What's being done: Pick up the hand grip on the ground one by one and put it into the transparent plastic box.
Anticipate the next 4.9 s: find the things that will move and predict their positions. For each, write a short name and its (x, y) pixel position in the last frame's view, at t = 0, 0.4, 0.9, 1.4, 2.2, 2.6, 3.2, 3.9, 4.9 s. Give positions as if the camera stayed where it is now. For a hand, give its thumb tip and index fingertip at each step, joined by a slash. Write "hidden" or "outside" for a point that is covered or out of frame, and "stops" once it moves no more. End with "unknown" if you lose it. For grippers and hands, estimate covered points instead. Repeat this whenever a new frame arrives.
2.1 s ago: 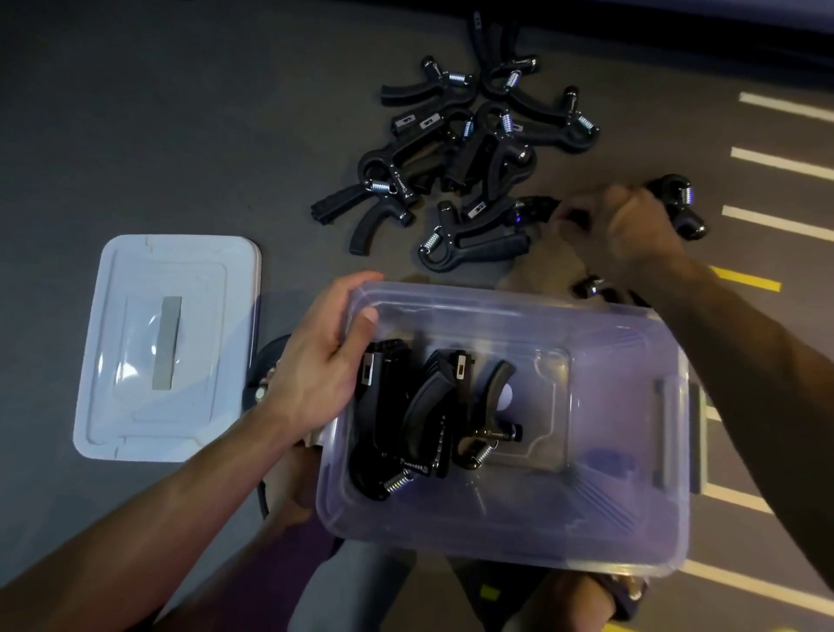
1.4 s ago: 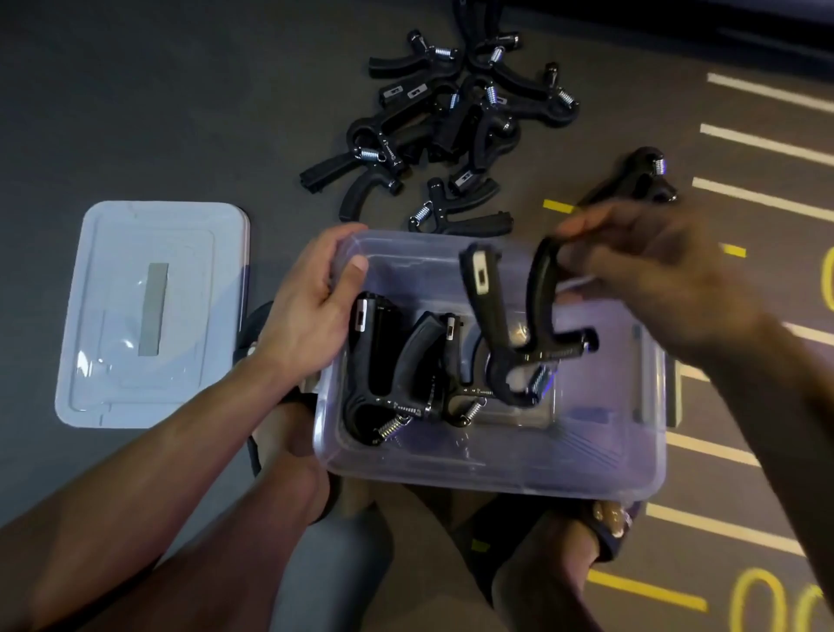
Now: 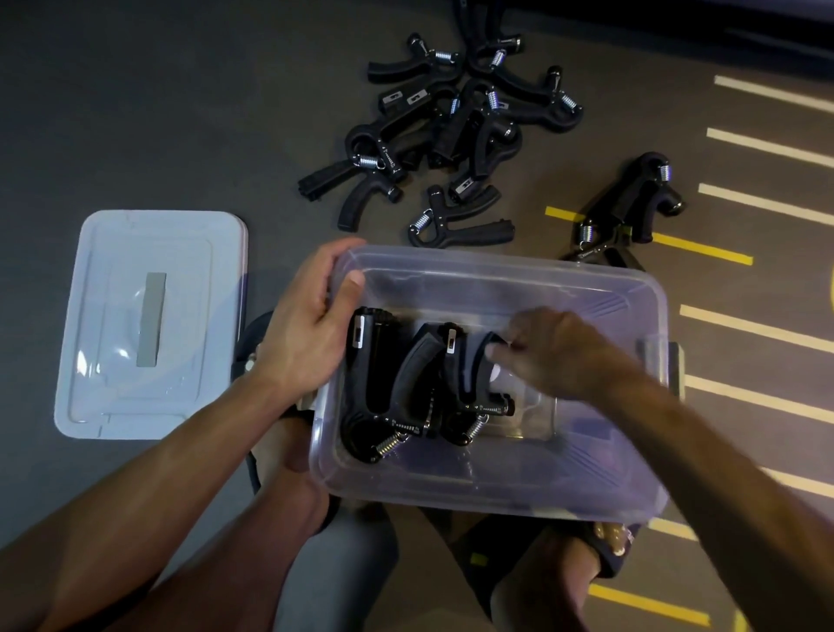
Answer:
black hand grip: (457, 220) (457, 220) (454, 222) (449, 185) (513, 274) (502, 390) (471, 382) stops
left hand: (356, 271)/(365, 244) (357, 270)/(367, 247) (358, 267)/(368, 244) (358, 270)/(370, 245) (357, 270)/(365, 245) (355, 270)/(365, 247) (356, 270)/(364, 246) (355, 270)/(365, 247) (342, 237)/(354, 222)
right hand: (487, 351)/(508, 350) (490, 246)/(480, 226) (482, 248)/(476, 233) (455, 189)/(464, 173) (551, 240)/(519, 197) (521, 363)/(513, 343) (481, 379)/(472, 342) (486, 340)/(472, 341) (630, 282)/(619, 266)

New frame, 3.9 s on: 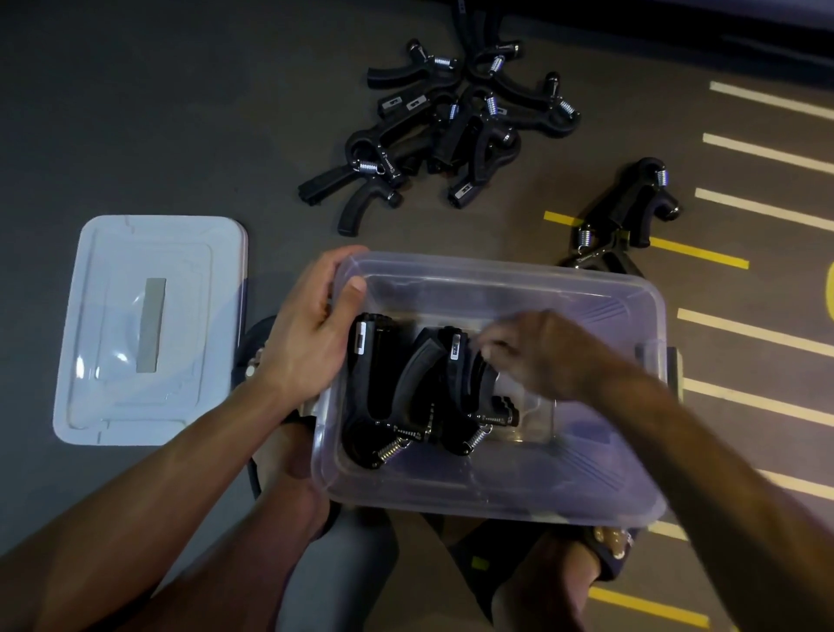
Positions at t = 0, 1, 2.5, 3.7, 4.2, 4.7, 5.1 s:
black hand grip: (602, 253) (606, 244) (474, 318) (465, 368) stops
black hand grip: (641, 202) (641, 202) (641, 202) (641, 202) (641, 202) (638, 199) (610, 164)
left hand: (356, 277)/(366, 253) (343, 244)/(355, 229) (446, 340)/(447, 261) (370, 291)/(388, 252) (372, 270)/(381, 245) stops
right hand: (486, 346)/(472, 346) (628, 287)/(617, 271) (538, 280)/(522, 259) (475, 333)/(496, 333) (618, 147)/(600, 166) (592, 241)/(592, 229) (645, 133)/(645, 111)

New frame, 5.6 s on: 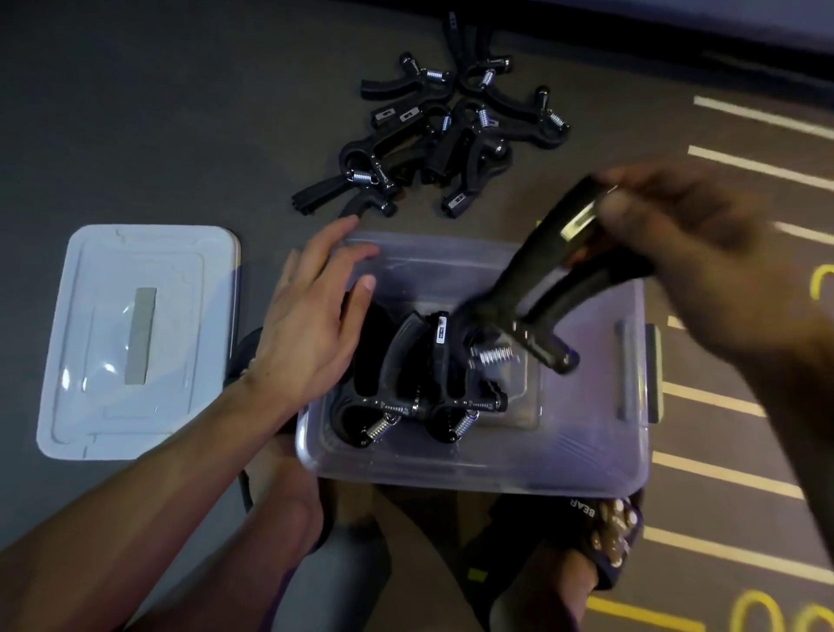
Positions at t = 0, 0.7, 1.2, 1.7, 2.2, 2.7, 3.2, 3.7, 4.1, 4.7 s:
black hand grip: (541, 289) (459, 376) (459, 379) (461, 378) (461, 378) (461, 378) (461, 378) (461, 378) hidden hidden
black hand grip: (347, 195) (347, 195) (347, 195) (347, 195) (347, 195) (320, 204) (436, 273) (474, 388) (468, 382) (466, 383)
left hand: (364, 279)/(373, 254) (367, 278)/(374, 253) (369, 281)/(375, 254) (341, 245)/(351, 235) (356, 246)/(357, 230) (305, 190)/(307, 185) (387, 200)/(401, 193) (445, 262)/(442, 231) (389, 279)/(391, 239) (388, 278)/(392, 245)
right hand: (611, 206)/(589, 185) (449, 386)/(450, 314) (443, 379)/(446, 304) (480, 222)/(463, 211) (482, 238)/(472, 224) (494, 244)/(485, 214) (497, 200)/(501, 155) (488, 344)/(499, 341) (499, 364)/(500, 367) (493, 368)/(495, 376)

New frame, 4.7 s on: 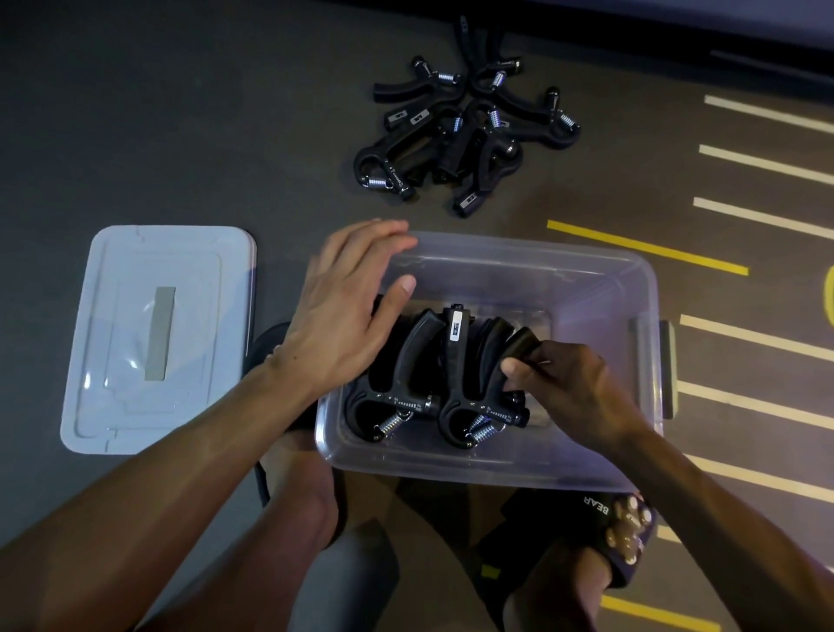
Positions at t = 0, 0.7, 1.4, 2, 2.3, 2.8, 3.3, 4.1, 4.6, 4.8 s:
black hand grip: (481, 378) (481, 376) (481, 375) (484, 377) (481, 378) (483, 378) (481, 376) (482, 369) (478, 354) (478, 354)
left hand: (405, 274)/(408, 242) (405, 275)/(408, 243) (438, 291)/(464, 277) (466, 338)/(482, 301) (471, 338)/(487, 307) (477, 339)/(490, 304) (449, 347)/(445, 309) (467, 336)/(464, 294) (425, 240)/(434, 222) (424, 240)/(427, 228)
right hand: (508, 363)/(510, 372) (501, 373)/(509, 385) (499, 362)/(500, 361) (489, 384)/(491, 366) (478, 398)/(490, 384) (486, 389)/(497, 405) (485, 398)/(504, 412) (499, 279)/(529, 304) (474, 200)/(467, 179) (442, 186)/(432, 151)

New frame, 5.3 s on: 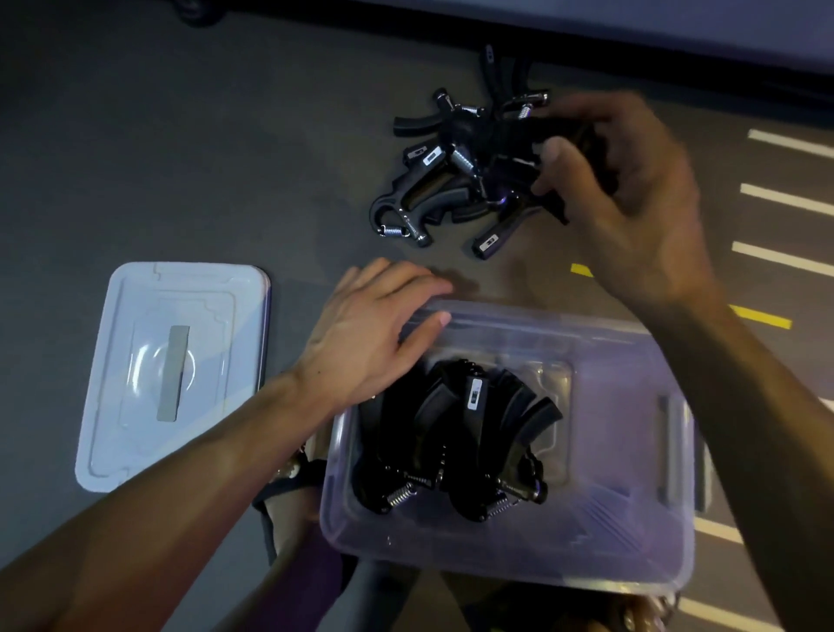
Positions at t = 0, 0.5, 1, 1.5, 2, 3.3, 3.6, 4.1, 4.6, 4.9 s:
black hand grip: (515, 150) (522, 471) (492, 463) (498, 450) (490, 449) (499, 448) stops
black hand grip: (503, 212) (503, 212) (503, 212) (503, 212) (503, 212) (513, 200) (544, 222) (632, 386) (495, 343) (439, 348)
left hand: (440, 311)/(443, 286) (418, 335)/(425, 292) (418, 331)/(426, 291) (417, 331)/(425, 292) (417, 333)/(425, 292) (418, 307)/(430, 292) (419, 309)/(427, 293) (416, 308)/(423, 289) (398, 294)/(414, 288) (390, 292)/(410, 289)
right hand: (556, 143)/(557, 126) (527, 378)/(530, 413) (485, 388)/(474, 381) (472, 410)/(474, 379) (469, 431)/(482, 365) (510, 214)/(521, 211) (595, 239)/(581, 230) (784, 359)/(751, 359) (502, 352)/(535, 331) (432, 361)/(470, 343)

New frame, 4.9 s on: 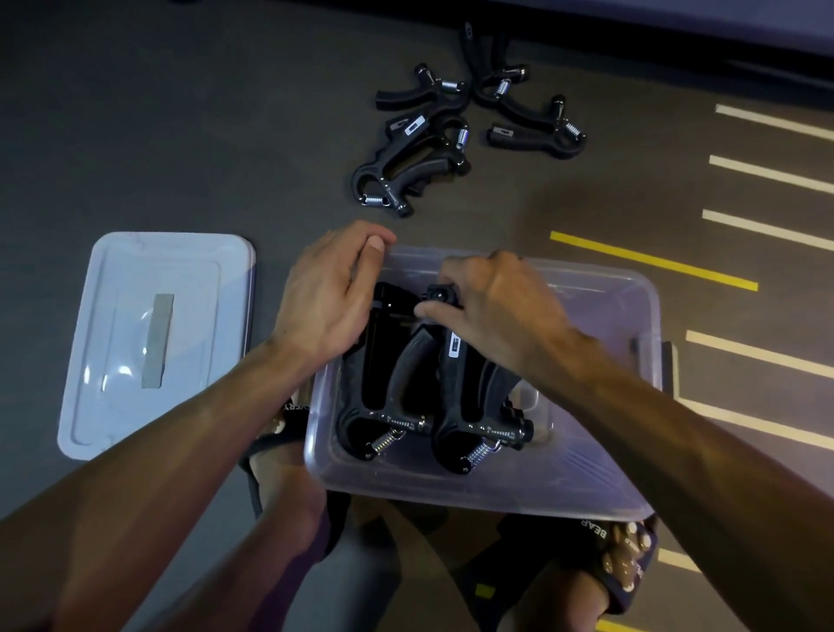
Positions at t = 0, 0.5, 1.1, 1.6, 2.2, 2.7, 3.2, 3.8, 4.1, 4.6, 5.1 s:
black hand grip: (399, 167) (399, 167) (399, 167) (399, 167) (389, 168) (537, 161) (517, 300) (477, 307) stops
left hand: (370, 238)/(390, 240) (375, 239)/(393, 242) (368, 283)/(402, 241) (383, 279)/(406, 239) (384, 271)/(406, 243) (380, 271)/(403, 240) (374, 266)/(394, 242) stops
right hand: (412, 306)/(449, 292) (416, 284)/(438, 296) (426, 282)/(433, 291) (457, 178)/(447, 189) (421, 181)/(423, 162) (573, 83)/(623, 115) (523, 280)/(575, 287) (470, 313)/(487, 315) (504, 312)/(509, 304) (515, 309)/(503, 284) (491, 298)/(481, 291)

